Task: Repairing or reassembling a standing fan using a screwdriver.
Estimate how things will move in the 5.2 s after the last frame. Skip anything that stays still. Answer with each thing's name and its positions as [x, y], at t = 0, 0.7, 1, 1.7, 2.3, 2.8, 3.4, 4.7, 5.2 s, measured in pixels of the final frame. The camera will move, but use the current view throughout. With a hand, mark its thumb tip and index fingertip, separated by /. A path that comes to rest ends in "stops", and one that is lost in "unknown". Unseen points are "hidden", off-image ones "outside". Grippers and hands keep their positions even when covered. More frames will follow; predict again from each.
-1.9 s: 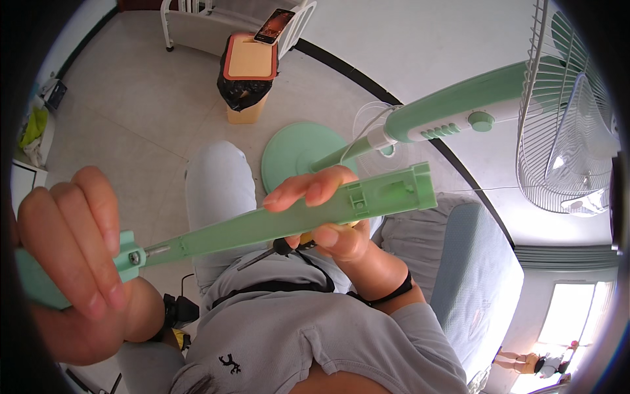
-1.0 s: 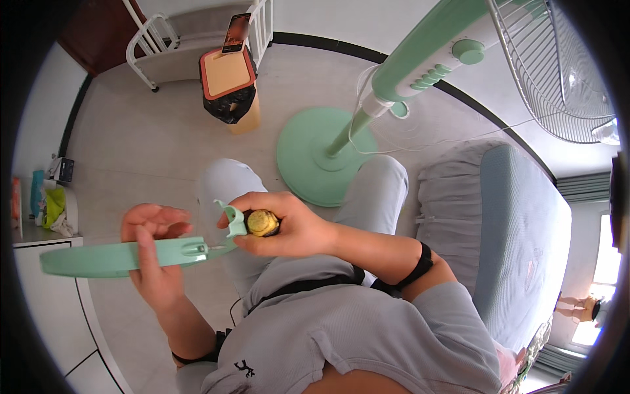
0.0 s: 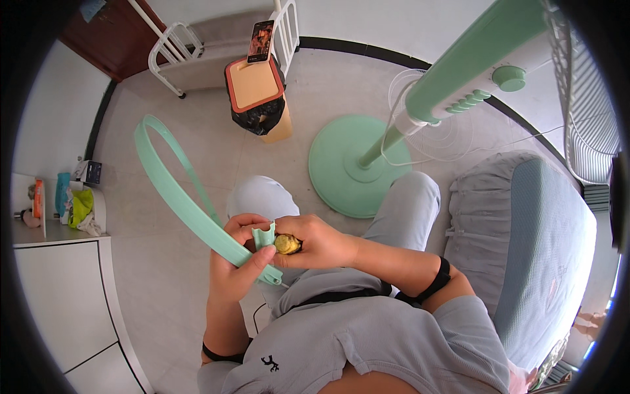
mint green plastic fan guard ring: [187, 212] [154, 224] [160, 223] [135, 244] [138, 273] [116, 307] [114, 344] [123, 359] [145, 344]
yellow and black screwdriver: [286, 243] [324, 192] [324, 183] [249, 201] stops
left hand: [269, 248]/[266, 230] [204, 223]/[206, 214] [211, 219]/[212, 211] [181, 216]/[181, 200] [212, 271]/[199, 233] [141, 299]/[143, 251] [141, 303]/[108, 260] outside/[168, 371] outside/[224, 354]
right hand: [275, 262]/[272, 242] [327, 187]/[337, 184] [330, 185]/[334, 180] [282, 199]/[277, 195] [249, 258]/[229, 251] [303, 223]/[269, 224] [385, 268]/[300, 226] [315, 310]/[273, 251] [322, 316]/[279, 255]

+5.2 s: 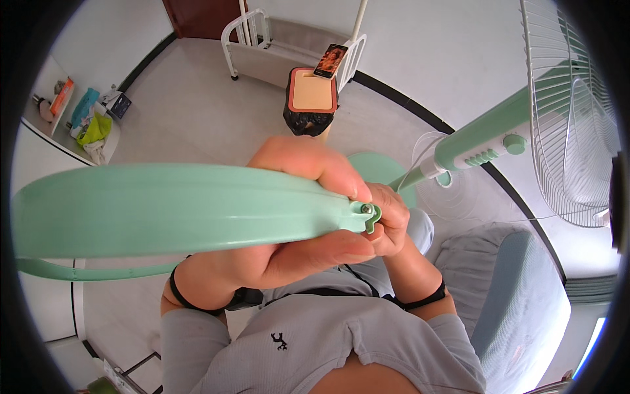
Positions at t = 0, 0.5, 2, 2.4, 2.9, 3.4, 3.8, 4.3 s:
mint green plastic fan guard ring: [187, 207] [178, 178] [172, 156] [177, 145] [193, 127] [205, 112] [219, 109] [218, 122]
left hand: [367, 273]/[349, 181] [334, 219]/[327, 167] [266, 173]/[285, 153] [271, 165]/[291, 145] [280, 160]/[301, 143] [297, 152]/[316, 146] [293, 171]/[305, 113] [316, 176]/[324, 132]
right hand: [364, 243]/[343, 189] [342, 236]/[331, 186] [287, 242]/[301, 192] [285, 236]/[299, 195] [290, 226]/[301, 195] [295, 226]/[302, 186] [303, 218]/[308, 183] [322, 210]/[301, 182]

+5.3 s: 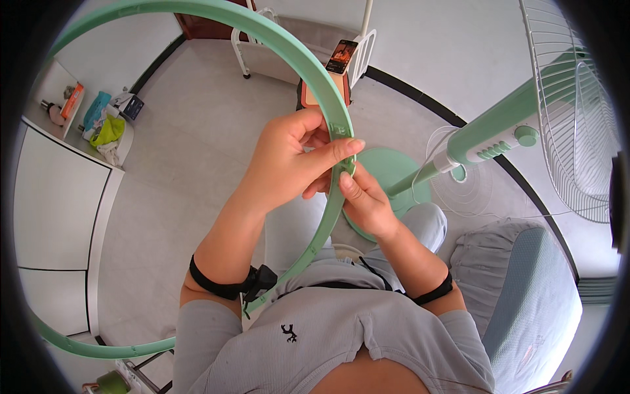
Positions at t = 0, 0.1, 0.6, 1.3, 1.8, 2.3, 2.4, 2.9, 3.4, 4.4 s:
mint green plastic fan guard ring: [300, 61] [299, 60] [309, 55] [358, 86] [365, 88] [370, 92] [374, 92] [328, 21] [311, 33] [444, 212]
left hand: [352, 148]/[345, 145] [353, 146]/[346, 142] [349, 120]/[340, 117] [376, 66]/[360, 89] [384, 59]/[358, 93] [390, 59]/[366, 93] [396, 60]/[372, 94] [382, 92]/[390, 95] [420, 137]/[421, 117] [357, 224]/[386, 165]
right hand: [344, 176]/[315, 159] [343, 179]/[317, 158] [343, 168]/[318, 153] [362, 151]/[329, 143] [365, 155]/[331, 149] [367, 155]/[333, 149] [370, 155]/[337, 147] [385, 163]/[364, 140] [369, 193]/[377, 145] [534, 198]/[517, 171]

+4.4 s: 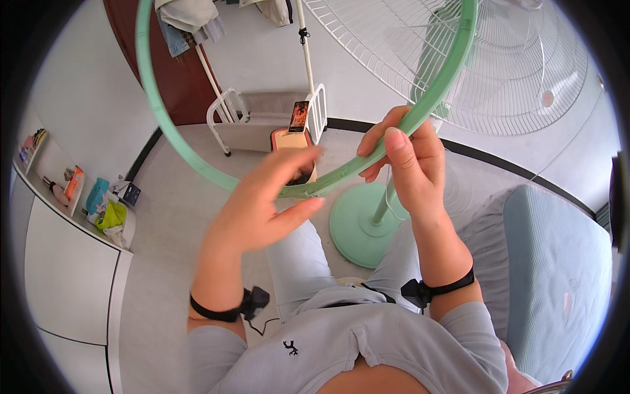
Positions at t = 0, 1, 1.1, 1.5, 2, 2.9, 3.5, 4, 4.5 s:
mint green plastic fan guard ring: [340, 174] [342, 208] [359, 213] [402, 226] [417, 227] [420, 225] [413, 215] [410, 209] [393, 202]
left hand: [297, 206]/[303, 166] [309, 224]/[316, 193] [323, 228]/[331, 194] [377, 247]/[384, 203] [404, 256]/[405, 202] [412, 259]/[410, 206] [394, 247]/[399, 194] [379, 225]/[385, 187] [355, 206]/[365, 184]
right hand: [394, 134]/[384, 129] [502, 198]/[474, 164] [508, 210]/[485, 176] [518, 230]/[505, 203] [520, 237]/[511, 210] [510, 225]/[501, 202] [506, 222]/[496, 197] [505, 228]/[497, 201] [496, 228]/[484, 205]

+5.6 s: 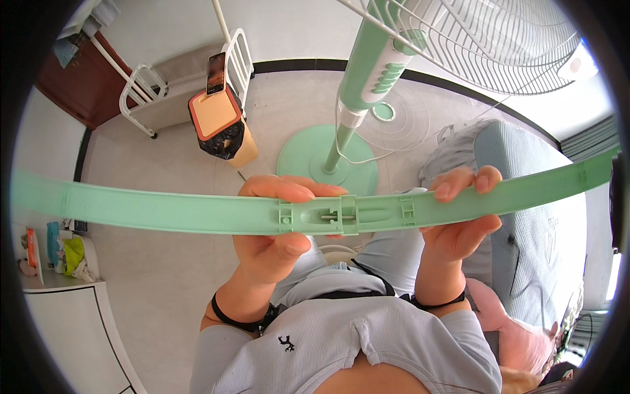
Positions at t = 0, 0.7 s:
mint green plastic fan guard ring: [323, 216] [379, 242]
left hand: [305, 245]/[305, 192] [366, 278]/[368, 215]
right hand: [499, 224]/[478, 179] [529, 236]/[512, 191]

